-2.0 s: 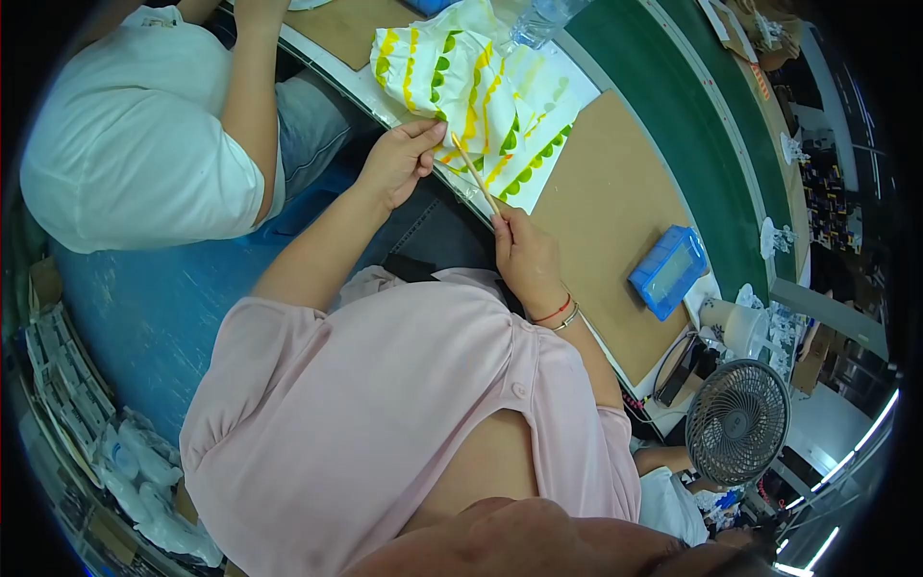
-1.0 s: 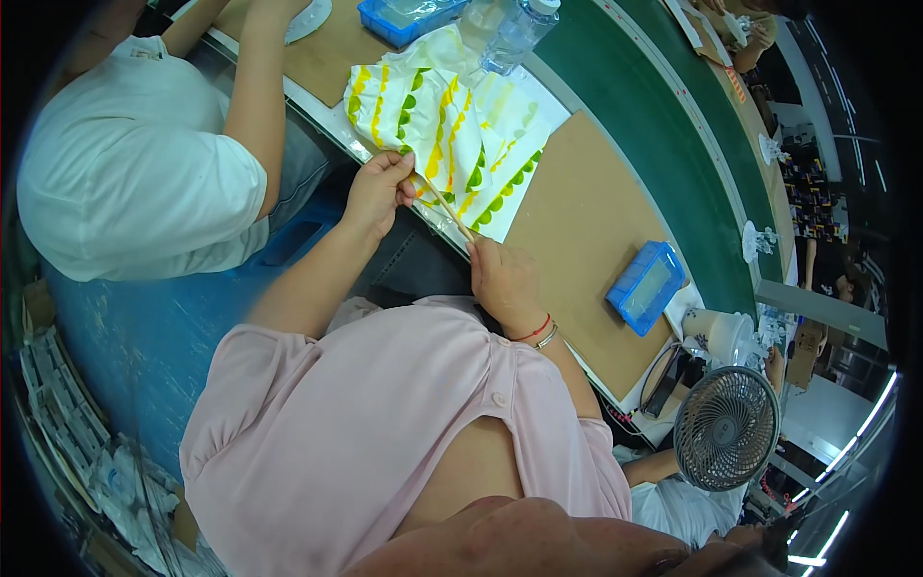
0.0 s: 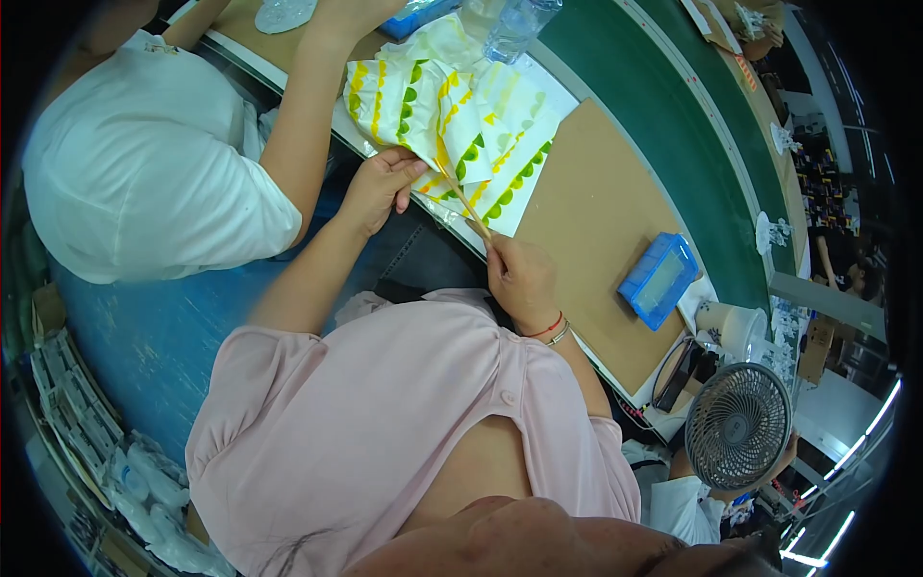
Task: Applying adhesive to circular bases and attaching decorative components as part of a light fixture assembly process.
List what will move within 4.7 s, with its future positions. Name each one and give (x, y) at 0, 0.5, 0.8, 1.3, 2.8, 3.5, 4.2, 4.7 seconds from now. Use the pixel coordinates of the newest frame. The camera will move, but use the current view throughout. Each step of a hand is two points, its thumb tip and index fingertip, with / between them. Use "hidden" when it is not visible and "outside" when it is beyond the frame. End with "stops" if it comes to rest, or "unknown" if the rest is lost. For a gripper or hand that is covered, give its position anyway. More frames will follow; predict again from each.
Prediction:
thin wooden glue brush: (467, 206) (489, 215) (604, 279) (686, 325) (602, 272) stops
left hand: (423, 163)/(426, 160) (402, 140)/(406, 151) (383, 157)/(375, 139) (573, 294)/(608, 258) (543, 314)/(566, 300) (534, 318)/(558, 296) stops
right hand: (488, 246)/(492, 240) (515, 265)/(521, 257) (604, 330)/(617, 325) (654, 334)/(665, 321) (567, 308)/(578, 293) unknown

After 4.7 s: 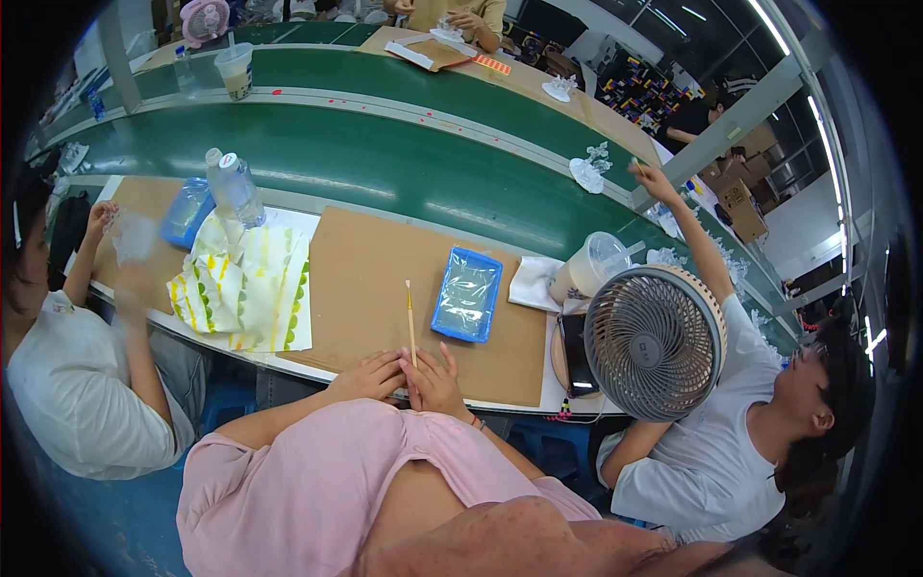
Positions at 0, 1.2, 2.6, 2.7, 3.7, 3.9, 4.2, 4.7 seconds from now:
thin wooden glue brush: (411, 326) hidden (411, 327) (411, 327) (396, 331) (387, 332) (386, 327) (378, 328)
left hand: (398, 402)/(406, 373) (396, 402)/(405, 372) (397, 404)/(407, 373) (397, 404)/(407, 373) (387, 402)/(394, 373) (379, 397)/(384, 366) (371, 390)/(381, 374) (366, 386)/(376, 371)

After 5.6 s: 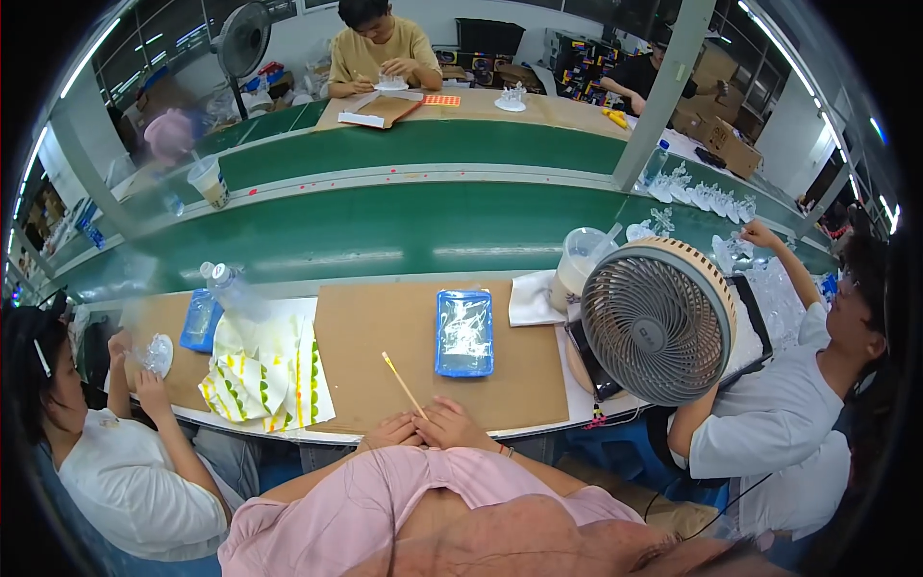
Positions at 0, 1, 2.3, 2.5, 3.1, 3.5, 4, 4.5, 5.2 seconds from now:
left hand: (417, 446)/(420, 435) (418, 445)/(423, 434) (404, 449)/(409, 432) (402, 444)/(406, 429) (407, 435)/(410, 419) (415, 435)/(415, 417) (402, 437)/(406, 420) (412, 415)/(412, 401) (407, 437)/(405, 425)

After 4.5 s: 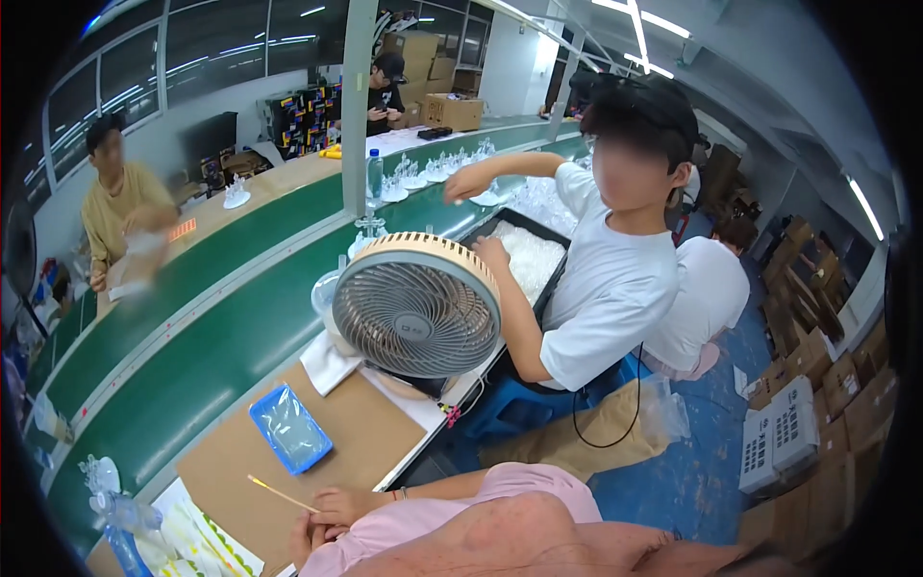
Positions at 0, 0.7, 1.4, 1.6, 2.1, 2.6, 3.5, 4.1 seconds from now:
thin wooden glue brush: (286, 496) (279, 498) (280, 496) (273, 503) (270, 508) (288, 485) (272, 501) (275, 487)
clear ornament on round white base: (101, 477) (101, 477) (101, 477) (101, 477) (101, 477) (101, 477) (164, 416) (249, 505)
left hand: (320, 519)/(310, 508) (328, 539)/(318, 532) (322, 535)/(308, 519) (316, 537)/(298, 520) (309, 539)/(297, 530) (249, 502)/(241, 487) (148, 411)/(142, 403) (216, 498)/(201, 507)
right hand: (326, 537)/(310, 520) (319, 532)/(308, 521) (323, 533)/(305, 523) (319, 535)/(302, 528) (320, 540)/(310, 532) (332, 518)/(312, 515) (314, 528)/(299, 522) (314, 520)/(301, 514)

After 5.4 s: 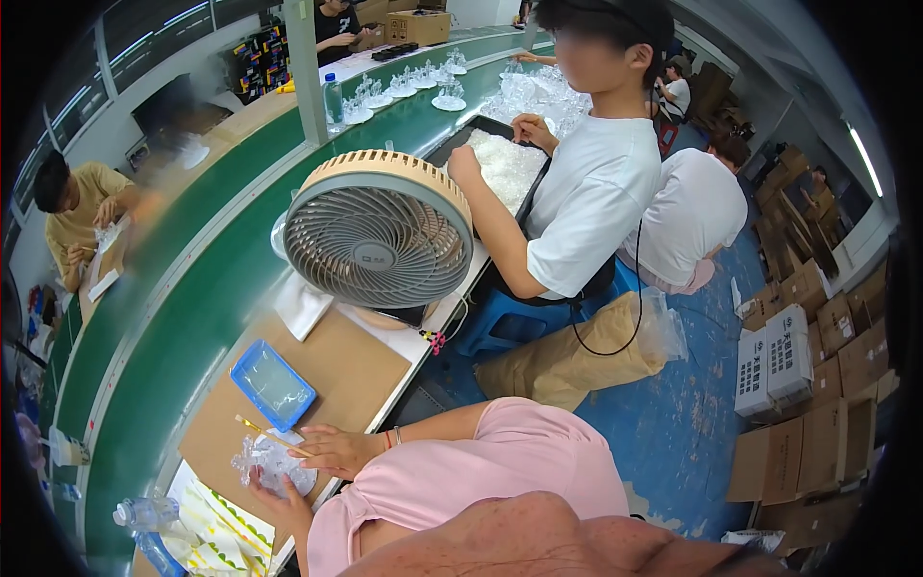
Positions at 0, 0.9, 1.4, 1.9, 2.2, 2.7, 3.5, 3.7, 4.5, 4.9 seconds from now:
thin wooden glue brush: (275, 439) (272, 437) (271, 435) (273, 438) (272, 436) (273, 438) (272, 443) (271, 441) (211, 258) (283, 387)
clear ornament on round white base: (275, 463) (287, 466) (292, 470) (294, 469) (291, 470) (291, 470) (290, 469) (290, 470) (302, 460) (303, 464)
left hand: (279, 477)/(248, 469) (273, 481)/(262, 467) (277, 485)/(261, 472) (280, 483)/(261, 472) (281, 483)/(260, 472) (282, 483)/(261, 473) (282, 483)/(261, 473) (282, 485)/(257, 476) (293, 478)/(274, 466) (293, 477)/(280, 466)
right hand: (321, 467)/(302, 467) (324, 467)/(304, 468) (322, 466)/(303, 468) (322, 469)/(304, 469) (321, 468)/(304, 469) (322, 470)/(303, 469) (323, 468)/(305, 471) (324, 468)/(305, 470) (209, 275)/(209, 266) (314, 402)/(295, 397)

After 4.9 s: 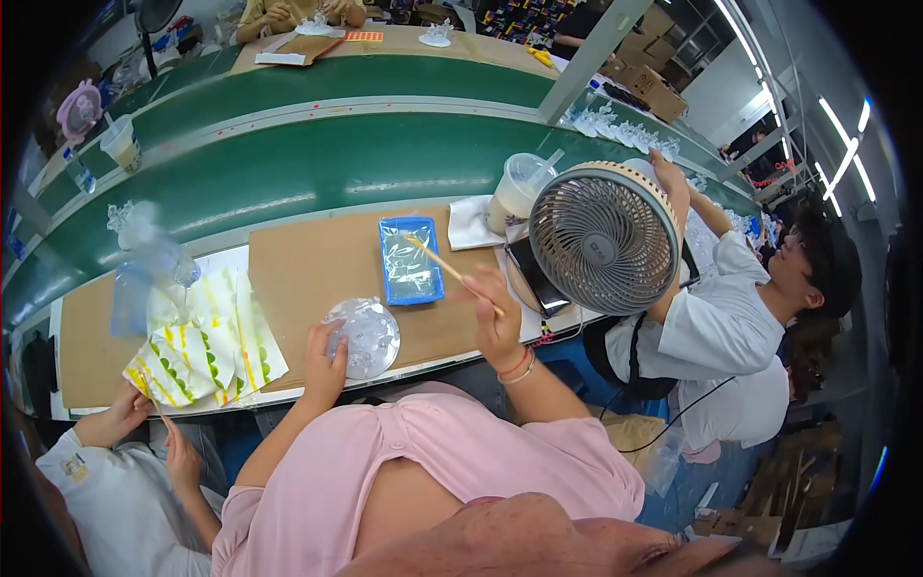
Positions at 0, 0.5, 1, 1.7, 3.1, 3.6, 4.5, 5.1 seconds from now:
thin wooden glue brush: (451, 271) (438, 293) (446, 318) (440, 281) (427, 279) stops
clear ornament on round white base: (359, 339) (350, 335) (351, 338) (338, 324) stops
left hand: (343, 342)/(340, 324) (323, 341)/(309, 318) (308, 338)/(309, 329) (318, 311)/(309, 296) (311, 321)/(309, 309) stops
right hand: (468, 303)/(455, 287) (437, 343)/(429, 327) (477, 355)/(471, 340) (453, 270)/(459, 273) (433, 269)/(441, 264) (433, 265)/(443, 264) (438, 253)/(445, 253) (440, 255)/(448, 255)

